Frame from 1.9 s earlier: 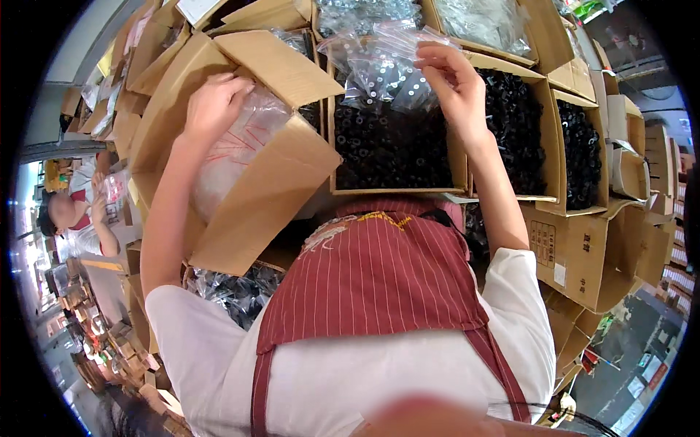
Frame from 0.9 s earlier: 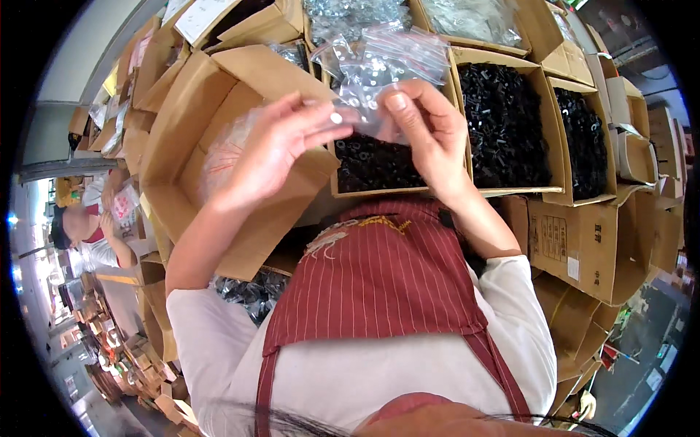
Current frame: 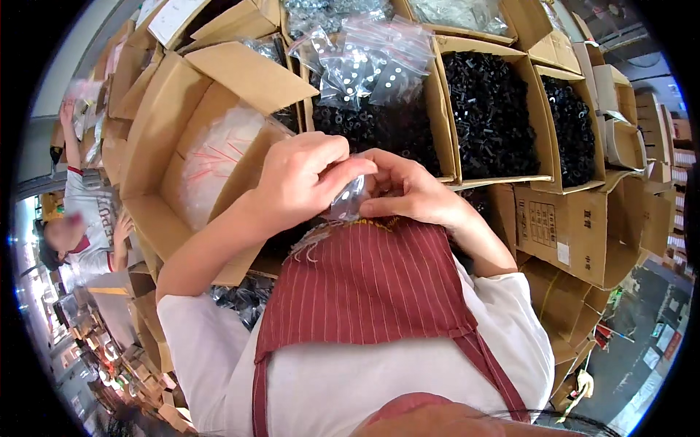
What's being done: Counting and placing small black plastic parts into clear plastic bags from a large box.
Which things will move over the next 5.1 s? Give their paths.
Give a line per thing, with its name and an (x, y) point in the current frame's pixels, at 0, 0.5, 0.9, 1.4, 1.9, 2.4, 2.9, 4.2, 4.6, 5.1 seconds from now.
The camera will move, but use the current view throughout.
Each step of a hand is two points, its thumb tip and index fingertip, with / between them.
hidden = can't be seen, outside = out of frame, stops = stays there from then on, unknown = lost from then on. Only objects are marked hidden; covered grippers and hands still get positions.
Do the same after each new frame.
small clear zip bag with white discs: (348, 197) (351, 162) (340, 140) (314, 111) (316, 110) (312, 112) (312, 112) (318, 115) stops
handful of small black plastic parts: hidden hidden hidden hidden (406, 138) (393, 138) (392, 141) (422, 128) (403, 128) (398, 131)
left hand: (356, 164)/(338, 165) (362, 171)/(345, 152) (342, 139)/(338, 115) (343, 125)/(341, 105) (346, 124)/(343, 106) (342, 120)/(339, 105) (342, 117)/(341, 104) (344, 125)/(346, 110) (343, 119)/(343, 106) (342, 120)/(343, 105)
right hand: (364, 206)/(350, 169) (408, 171)/(377, 153) (383, 150)/(356, 136) (363, 174)/(377, 164) (408, 109)/(385, 133) (411, 132)/(372, 123) (414, 147)/(370, 125) (416, 117)/(399, 110) (422, 121)/(374, 109) (423, 146)/(368, 111)

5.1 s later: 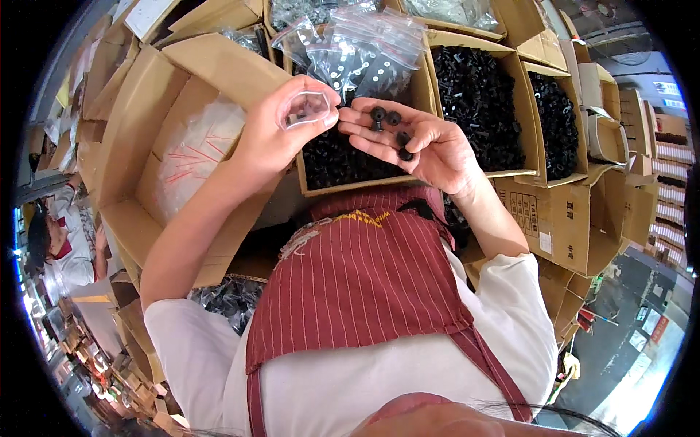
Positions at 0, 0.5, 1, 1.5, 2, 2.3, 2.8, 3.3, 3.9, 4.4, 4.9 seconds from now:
small clear zip bag with white discs: (305, 109) (307, 111) (330, 136) (325, 125) (371, 115) (381, 85) (385, 67) (385, 67) hidden hidden hidden
small clear zip bag with white discs: hidden hidden hidden hidden hidden hidden hidden (218, 111) (206, 114) (353, 56) (383, 114)
handful of small black plastic parts: (392, 128) (394, 124) (370, 101) (324, 123) (369, 137) hidden hidden hidden hidden hidden hidden
left hand: (333, 116)/(334, 100) (337, 119)/(335, 100) (355, 154)/(352, 127) (354, 144)/(349, 101) (272, 94)/(287, 71) (211, 103)/(207, 92) (206, 95)/(203, 92) (217, 105)/(213, 96) (183, 76)/(190, 80) (319, 69)/(316, 60) (372, 128)/(365, 125)
right hand: (418, 145)/(359, 106) (412, 126)/(361, 102) (380, 47)/(362, 91) (298, 81)/(276, 117) (395, 97)/(392, 90) (412, 78)/(412, 71) (432, 62)/(428, 47) (405, 73)/(398, 55) (360, 98)/(367, 48) (397, 81)/(402, 77) (389, 117)/(390, 88)

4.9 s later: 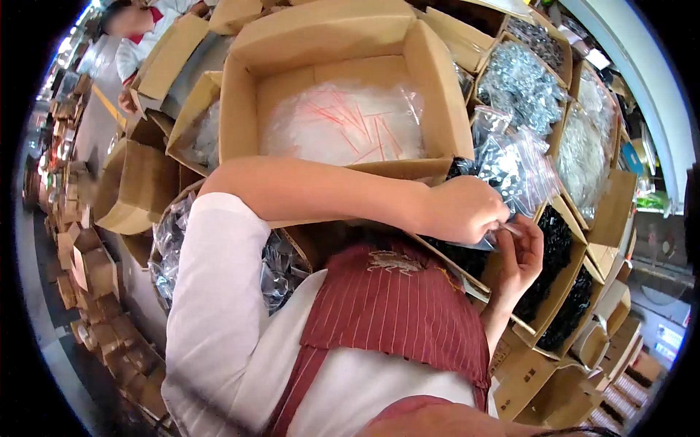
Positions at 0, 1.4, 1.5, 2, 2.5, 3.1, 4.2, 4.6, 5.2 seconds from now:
small clear zip bag with white discs: (503, 227) (487, 199) (486, 196) (487, 196) (487, 174) stops
handful of small black plastic parts: hidden hidden hidden (481, 246) (497, 237) (500, 238) (493, 244) (497, 242) (505, 244)
left hand: (491, 230)/(488, 223) (478, 210)/(485, 196) (477, 217)/(488, 201) (487, 227)/(503, 211) (501, 204)/(507, 188) (499, 205)/(505, 190) (500, 202)/(503, 192) (502, 199)/(505, 189) unknown
right hand: (503, 232)/(519, 215) (475, 227)/(484, 215) (451, 232)/(465, 223) (487, 225)/(477, 228) (527, 228)/(495, 206) (509, 256)/(497, 206) (504, 229)/(495, 206) (517, 227)/(497, 202) (509, 263)/(500, 203)

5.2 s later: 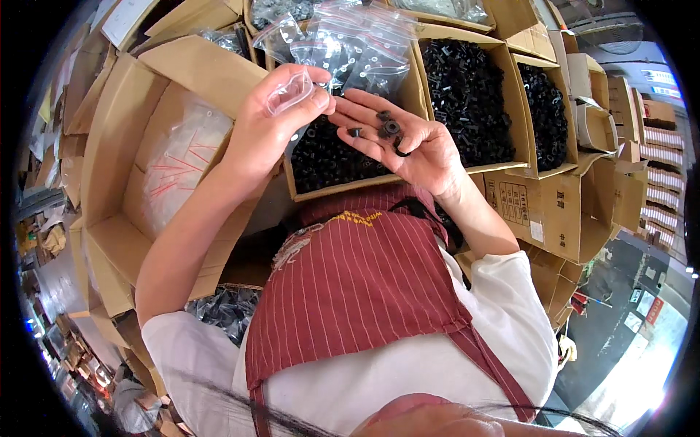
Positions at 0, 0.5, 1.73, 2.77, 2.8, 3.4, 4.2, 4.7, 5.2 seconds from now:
small clear zip bag with white discs: (290, 95) (288, 94) (325, 114) (328, 114) (327, 113) (323, 106) (371, 82) (367, 90) (350, 91)
handful of small black plastic parts: (388, 129) (391, 133) hidden hidden hidden hidden (356, 111) (351, 115) (328, 112)
right hand: (408, 144)/(349, 96) (412, 124)/(346, 96) (306, 41)/(343, 105) (290, 24)/(283, 65) (284, 23)/(279, 67) (317, 101)/(295, 100) (423, 51)/(416, 47) (418, 54)/(409, 46) (397, 63)/(389, 43)

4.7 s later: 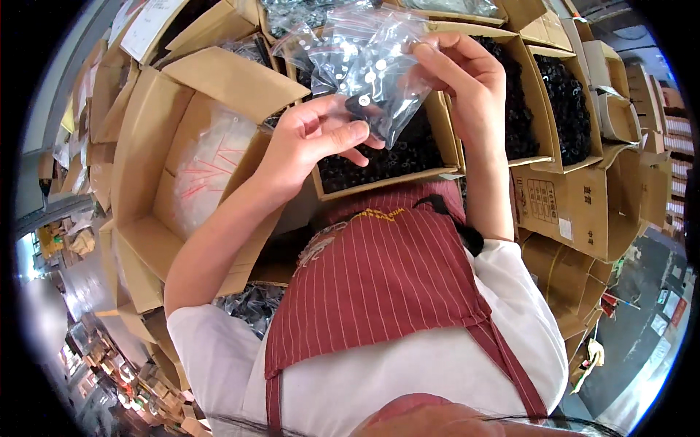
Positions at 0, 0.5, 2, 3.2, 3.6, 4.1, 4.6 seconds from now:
small clear zip bag with white discs: (385, 90) (369, 92) (383, 78) (386, 70) (386, 70) hidden hidden
small clear zip bag with white discs: hidden hidden hidden (211, 111) (188, 111) (336, 62) (362, 166)
handful of small black plastic parts: (370, 114) (347, 112) (360, 104) hidden hidden hidden hidden
left hand: (361, 124)/(375, 111) (362, 131)/(362, 108) (355, 120)/(357, 93) (218, 109)/(215, 98) (157, 100)/(178, 91) (260, 88)/(269, 48) (339, 133)/(335, 124)
right hand: (427, 51)/(419, 44) (409, 62)/(399, 42) (428, 52)/(418, 38) (423, 57)/(414, 36) (401, 62)/(397, 35) (363, 69)/(351, 56) (369, 128)/(367, 94)

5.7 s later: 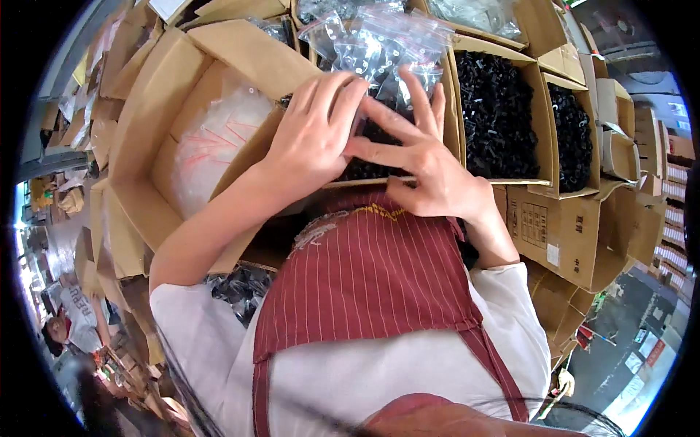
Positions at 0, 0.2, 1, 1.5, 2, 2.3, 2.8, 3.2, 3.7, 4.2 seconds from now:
small clear zip bag with white discs: (357, 120) (343, 116) (338, 107) (333, 106) (333, 106) (332, 106) (334, 109) stops
handful of small black plastic parts: hidden hidden (404, 140) (388, 144) (386, 145) (386, 144) (383, 143) (385, 143) (389, 147) (404, 151)
left hand: (357, 128)/(361, 94) (352, 125)/(352, 101) (363, 122)/(368, 103) (358, 113)/(366, 94) (358, 113)/(368, 91) (357, 111)/(368, 91) (357, 115)/(369, 92) stops
right hand: (400, 173)/(357, 151) (395, 125)/(375, 110) (392, 120)/(385, 134) (406, 107)/(367, 127) (403, 137)/(367, 128) (413, 155)/(370, 124) (406, 158)/(370, 128) (401, 153)/(371, 126) (391, 136)/(371, 128) (394, 132)/(377, 121)

